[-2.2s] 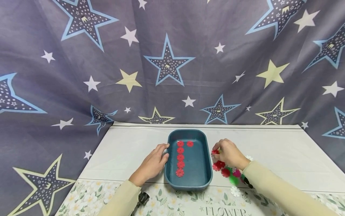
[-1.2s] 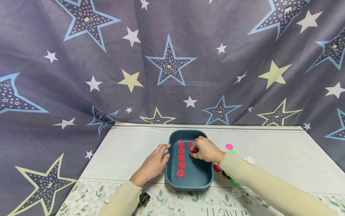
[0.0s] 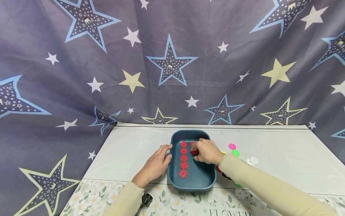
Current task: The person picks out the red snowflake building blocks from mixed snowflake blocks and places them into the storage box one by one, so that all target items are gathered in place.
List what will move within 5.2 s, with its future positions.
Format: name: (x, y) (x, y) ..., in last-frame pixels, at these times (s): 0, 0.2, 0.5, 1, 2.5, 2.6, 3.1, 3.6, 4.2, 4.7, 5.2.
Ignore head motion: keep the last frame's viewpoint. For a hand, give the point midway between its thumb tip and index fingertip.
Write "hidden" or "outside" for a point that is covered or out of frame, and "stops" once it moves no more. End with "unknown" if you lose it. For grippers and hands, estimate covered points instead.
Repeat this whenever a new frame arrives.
red snowflake block: (219, 169) (219, 169) (219, 169) (219, 169) (219, 165) (219, 166) (220, 163) (217, 144) (196, 157) stops
right hand: (189, 155) (188, 155) (189, 154) (187, 147) (216, 167) (215, 167) (216, 164) (211, 147) (191, 159) stops

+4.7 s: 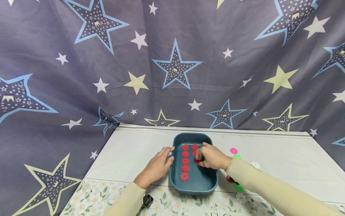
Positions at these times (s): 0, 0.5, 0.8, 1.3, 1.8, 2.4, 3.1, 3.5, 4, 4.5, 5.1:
red snowflake block: (227, 168) (227, 168) (227, 168) (227, 168) (227, 168) (227, 168) (227, 168) (227, 167) (224, 160) (199, 164) (198, 170)
right hand: (194, 162) (193, 163) (193, 163) (198, 154) (226, 162) (224, 177) (220, 169) (220, 167) (218, 161) (193, 165) (190, 170)

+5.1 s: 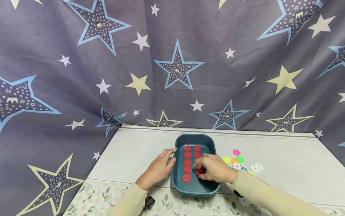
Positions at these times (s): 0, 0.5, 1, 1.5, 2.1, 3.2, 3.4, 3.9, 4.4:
red snowflake block: (233, 180) (233, 180) (233, 180) (233, 180) (233, 180) (232, 177) (231, 174) (221, 162) (203, 175)
right hand: (193, 171) (193, 172) (193, 170) (193, 169) (220, 160) (225, 180) (225, 175) (215, 164) (198, 177)

